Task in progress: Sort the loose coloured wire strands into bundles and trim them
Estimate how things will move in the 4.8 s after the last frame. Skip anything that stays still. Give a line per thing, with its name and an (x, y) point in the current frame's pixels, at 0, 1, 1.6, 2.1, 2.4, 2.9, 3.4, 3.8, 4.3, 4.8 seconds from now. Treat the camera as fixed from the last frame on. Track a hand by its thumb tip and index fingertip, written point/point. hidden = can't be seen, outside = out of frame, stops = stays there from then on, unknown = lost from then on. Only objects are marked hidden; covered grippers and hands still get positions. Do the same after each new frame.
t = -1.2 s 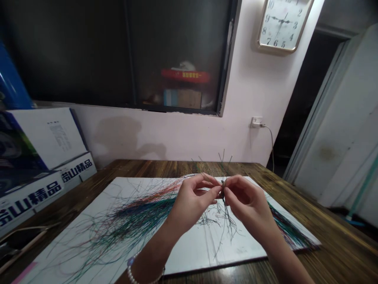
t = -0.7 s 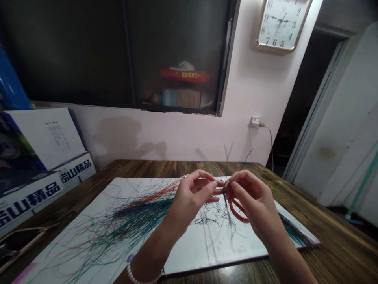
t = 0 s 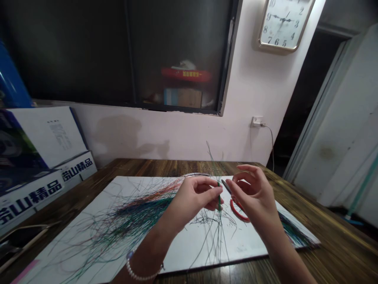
green wire bundle: (219, 201) (224, 179) (221, 192) (219, 194) (219, 194) (220, 190) (218, 187) (224, 178) (194, 172) (183, 171)
left hand: (226, 189)/(222, 190) (212, 175)/(207, 172) (212, 176)/(208, 172) (209, 176)/(205, 172) (195, 166)/(188, 158) (179, 160)/(168, 151) (168, 158)/(159, 149) (171, 156)/(163, 148) (198, 170)/(199, 164) (182, 161)/(185, 162)
right hand: (229, 181)/(237, 172) (222, 182)/(220, 187) (220, 187)/(221, 178) (226, 199)/(226, 180) (230, 196)/(229, 179) (219, 189)/(219, 182) (216, 188)/(216, 183) (222, 172)/(224, 181) (186, 178)/(187, 185) (180, 172)/(179, 181)

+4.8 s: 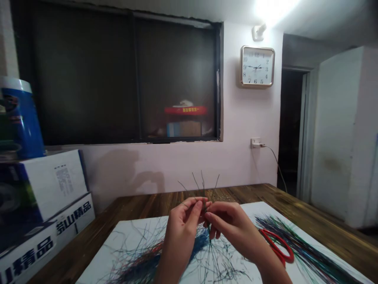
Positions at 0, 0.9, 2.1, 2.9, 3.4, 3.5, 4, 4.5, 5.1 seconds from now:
green wire bundle: (206, 211) (223, 207) (224, 210) (222, 204) (228, 206) (229, 203) (268, 195) hidden hidden
left hand: (205, 201)/(207, 200) (228, 226)/(224, 217) (232, 227)/(216, 209) (220, 213)/(215, 205) (213, 208)/(207, 200) (211, 207)/(206, 200) (208, 203)/(202, 196) (207, 233)/(202, 232) (198, 239)/(195, 232)
right hand: (205, 214)/(204, 224) (223, 196)/(222, 201) (223, 212)/(223, 218) (223, 207)/(218, 211) (223, 213)/(231, 214) (222, 212)/(232, 214) (274, 202)/(267, 196) (278, 209)/(269, 193) (223, 218)/(217, 207)

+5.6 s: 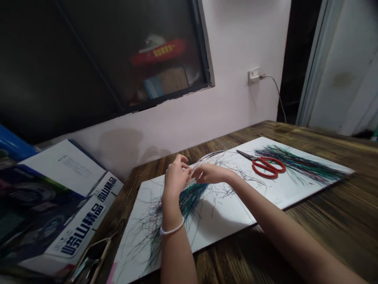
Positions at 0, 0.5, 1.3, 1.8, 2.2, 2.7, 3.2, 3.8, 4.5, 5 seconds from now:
left hand: (190, 170)/(188, 163) (188, 168)/(189, 162) (182, 163)/(184, 161) (187, 166)/(188, 165) (194, 167)/(194, 166) (194, 170)/(194, 168) (196, 169)/(198, 163) (200, 167)/(201, 162) (198, 168)/(200, 163) (196, 169)/(199, 163)
right hand: (200, 182)/(192, 182) (193, 190)/(191, 185) (195, 168)/(182, 170) (193, 164)/(191, 149) (195, 160)/(196, 131) (216, 137)/(214, 123) (213, 137)/(205, 133) (204, 144)/(192, 140) (201, 143)/(190, 139) (195, 149)/(189, 158)

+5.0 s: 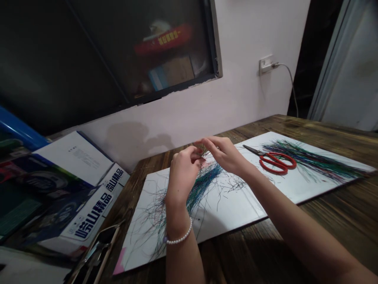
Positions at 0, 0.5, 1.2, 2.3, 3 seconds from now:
green wire bundle: (202, 155) (198, 156) (189, 157) (174, 143) (168, 145)
left hand: (202, 161)/(205, 155) (200, 160)/(201, 158) (194, 150)/(185, 153) (179, 138)/(164, 152) (172, 139)/(156, 156)
right hand: (202, 140)/(195, 149) (198, 148)/(197, 160) (197, 171)/(189, 169) (193, 156)/(180, 169) (183, 185)/(179, 187)

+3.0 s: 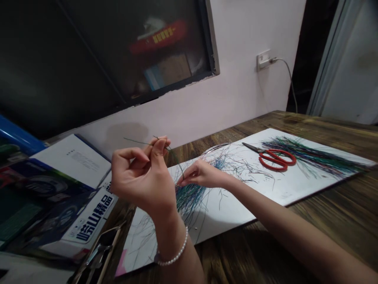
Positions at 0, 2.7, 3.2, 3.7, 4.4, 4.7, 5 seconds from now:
green wire bundle: (162, 147) hidden hidden (105, 166) (185, 156) (191, 159) (193, 153)
right hand: (182, 186)/(178, 187) (177, 193)/(177, 193) (180, 175)/(181, 187) (220, 209)/(200, 200) (189, 178)/(192, 180) (192, 170)/(194, 173) (191, 165)/(193, 167)

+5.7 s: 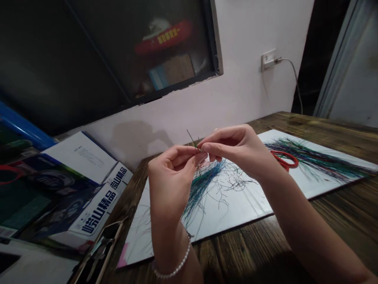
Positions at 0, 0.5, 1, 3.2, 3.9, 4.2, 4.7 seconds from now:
green wire bundle: (200, 150) (204, 150) (212, 150) (152, 154) (137, 154) (146, 153) (177, 149)
thin green wire strands: hidden hidden hidden hidden (188, 165) (189, 156) (195, 146)
left hand: (206, 153)/(201, 153) (212, 154)/(208, 153) (222, 157)/(221, 160) (156, 144)/(152, 141) (143, 145)/(141, 144) (153, 145)/(151, 144) (185, 142)/(182, 142)
right hand: (203, 149)/(201, 150) (206, 148)/(207, 151) (214, 138)/(216, 141) (187, 195)/(183, 198) (188, 166)/(188, 170) (190, 157)/(189, 160) (193, 145)/(191, 147)

